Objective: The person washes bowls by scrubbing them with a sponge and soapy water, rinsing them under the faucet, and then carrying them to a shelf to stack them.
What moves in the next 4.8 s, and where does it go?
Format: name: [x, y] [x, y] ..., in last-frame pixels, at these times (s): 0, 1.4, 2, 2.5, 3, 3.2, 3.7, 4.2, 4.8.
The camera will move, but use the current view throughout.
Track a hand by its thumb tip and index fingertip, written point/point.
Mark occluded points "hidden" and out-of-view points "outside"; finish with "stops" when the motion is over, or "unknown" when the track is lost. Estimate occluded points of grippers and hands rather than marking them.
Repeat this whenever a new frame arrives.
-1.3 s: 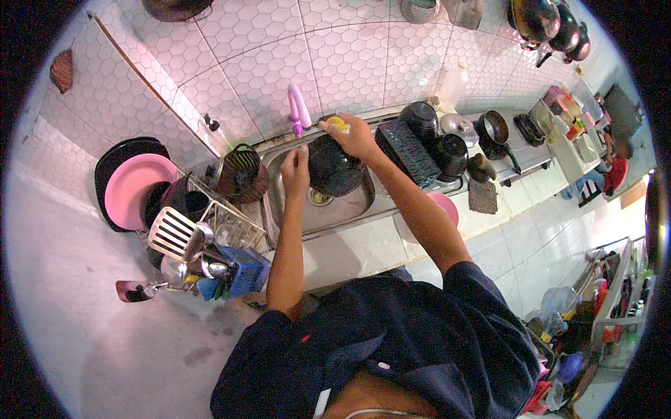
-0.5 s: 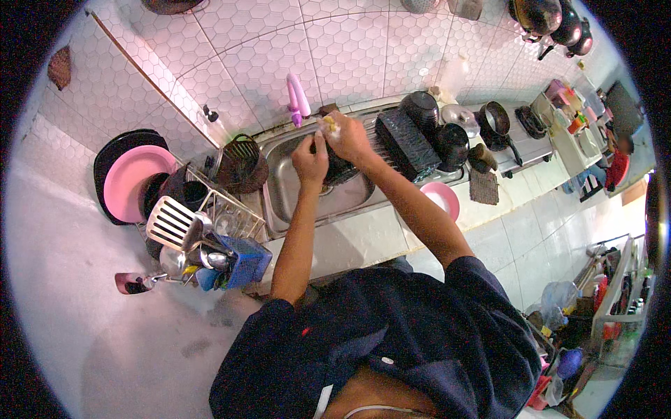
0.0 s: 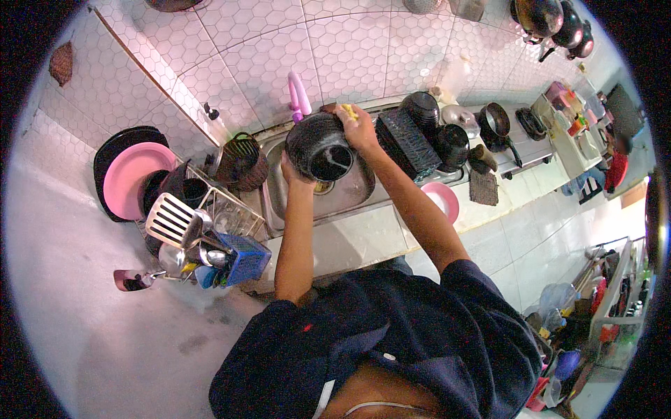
black bowl with red interior: [320, 148] [340, 152] [315, 149] [326, 144] [325, 144] [334, 136] [340, 151] [338, 164] [324, 178]
yellow sponge: [348, 111] [338, 106] [344, 115] [349, 114] [353, 114] [349, 113] [340, 171] [337, 140] [330, 185]
left hand: [290, 141]/[301, 137] [298, 126]/[302, 135] [278, 141]/[292, 133] [294, 129]/[302, 129] [306, 140]/[323, 131] [306, 143]/[330, 138] [305, 147]/[330, 148] [325, 178]/[319, 166] [307, 194]/[307, 186]
right hand: [335, 110]/[336, 113] [323, 102]/[331, 107] [333, 110]/[332, 110] [312, 114]/[314, 106] [339, 110]/[345, 109] [337, 114]/[346, 111] [336, 170]/[333, 161] [332, 140]/[328, 138] [340, 191]/[337, 188]

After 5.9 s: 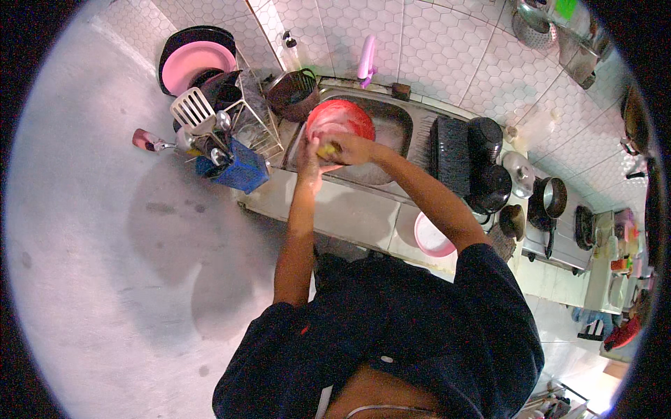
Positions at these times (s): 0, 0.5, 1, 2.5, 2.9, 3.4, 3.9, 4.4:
black bowl with red interior: [340, 128] [368, 145] [372, 133] [384, 123] [367, 113] [382, 132] [405, 165] [351, 140]
yellow sponge: [327, 151] hidden hidden hidden hidden [425, 147] hidden hidden
left hand: [318, 138]/[312, 130] [346, 142]/[345, 140] [348, 127]/[342, 125] [363, 120]/[365, 115] [347, 101]/[354, 106] [358, 127]/[368, 133] [384, 166]/[390, 167] [332, 146]/[338, 145]
right hand: [327, 158]/[319, 147] [359, 152]/[347, 140] [359, 170]/[349, 151] [375, 163]/[370, 146] [372, 147]/[372, 127] [415, 144]/[430, 143] [437, 206]/[443, 208] [388, 112]/[386, 117]

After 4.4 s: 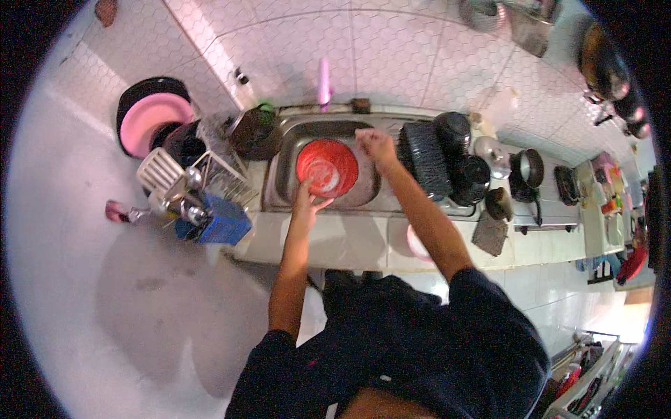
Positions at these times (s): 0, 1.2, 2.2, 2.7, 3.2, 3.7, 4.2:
black bowl with red interior: [327, 169] [325, 149] [325, 136] [332, 134] [320, 125] [333, 130] [324, 132]
left hand: [310, 178]/[315, 176] [309, 139]/[319, 147] [308, 133]/[315, 137] [312, 130]/[311, 131] [313, 140]/[305, 129] [321, 136]/[302, 127] [309, 143]/[301, 132]
right hand: [358, 133]/[357, 137] [327, 150]/[326, 131] [336, 166]/[326, 156] [340, 160]/[329, 149] [329, 157]/[319, 146] [338, 165]/[327, 154] [326, 168]/[318, 162]

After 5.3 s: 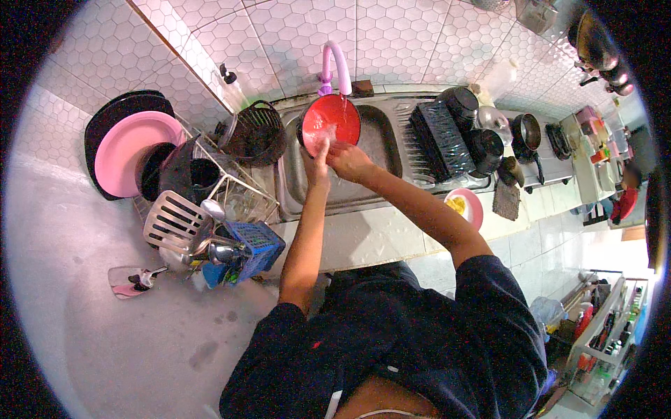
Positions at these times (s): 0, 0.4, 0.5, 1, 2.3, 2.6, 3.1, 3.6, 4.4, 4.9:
black bowl with red interior: [330, 126] [322, 126] [333, 138] [342, 126] [331, 136] [344, 132] [343, 135] [340, 126] [351, 141] [348, 138]
left hand: [323, 138]/[314, 133] [317, 139]/[310, 135] [313, 135]/[303, 132] [330, 132]/[319, 129] [319, 136]/[312, 130] [325, 139]/[320, 135] [322, 133]/[320, 133] [326, 136]/[329, 133] [314, 142]/[321, 144] [333, 115]/[329, 117]
right hand: [339, 164]/[326, 154] [336, 164]/[325, 154] [343, 160]/[332, 151] [346, 161]/[335, 152] [348, 165]/[336, 157] [344, 166]/[332, 158] [359, 164]/[349, 156] [355, 160]/[346, 156] [355, 154]/[350, 150] [356, 115]/[350, 130]

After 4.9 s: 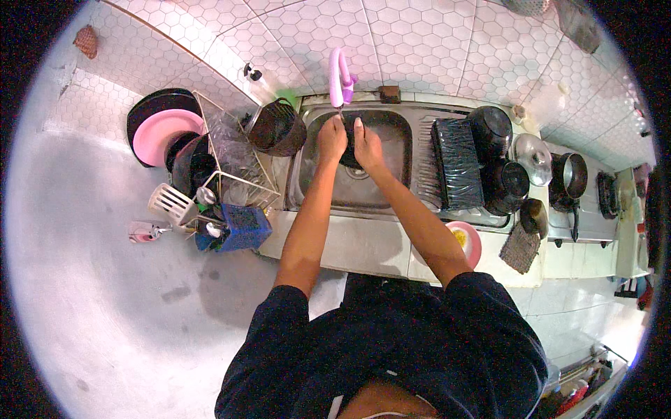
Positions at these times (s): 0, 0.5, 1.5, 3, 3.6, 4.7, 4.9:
black bowl with red interior: [350, 142] [367, 137] [349, 137] [354, 140] [356, 136] [392, 117] [421, 98]
left hand: [338, 118]/[338, 118] [355, 107]/[354, 109] [320, 119]/[333, 123] [339, 147]/[337, 138] [362, 153]/[367, 150] [351, 96]/[346, 84] [361, 102]/[358, 92]
right hand: [355, 121]/[353, 134] [372, 124]/[372, 139] [386, 131]/[371, 133] [378, 137]/[377, 118] [381, 147]/[396, 127] [377, 134]/[404, 113] [405, 120]/[444, 106]

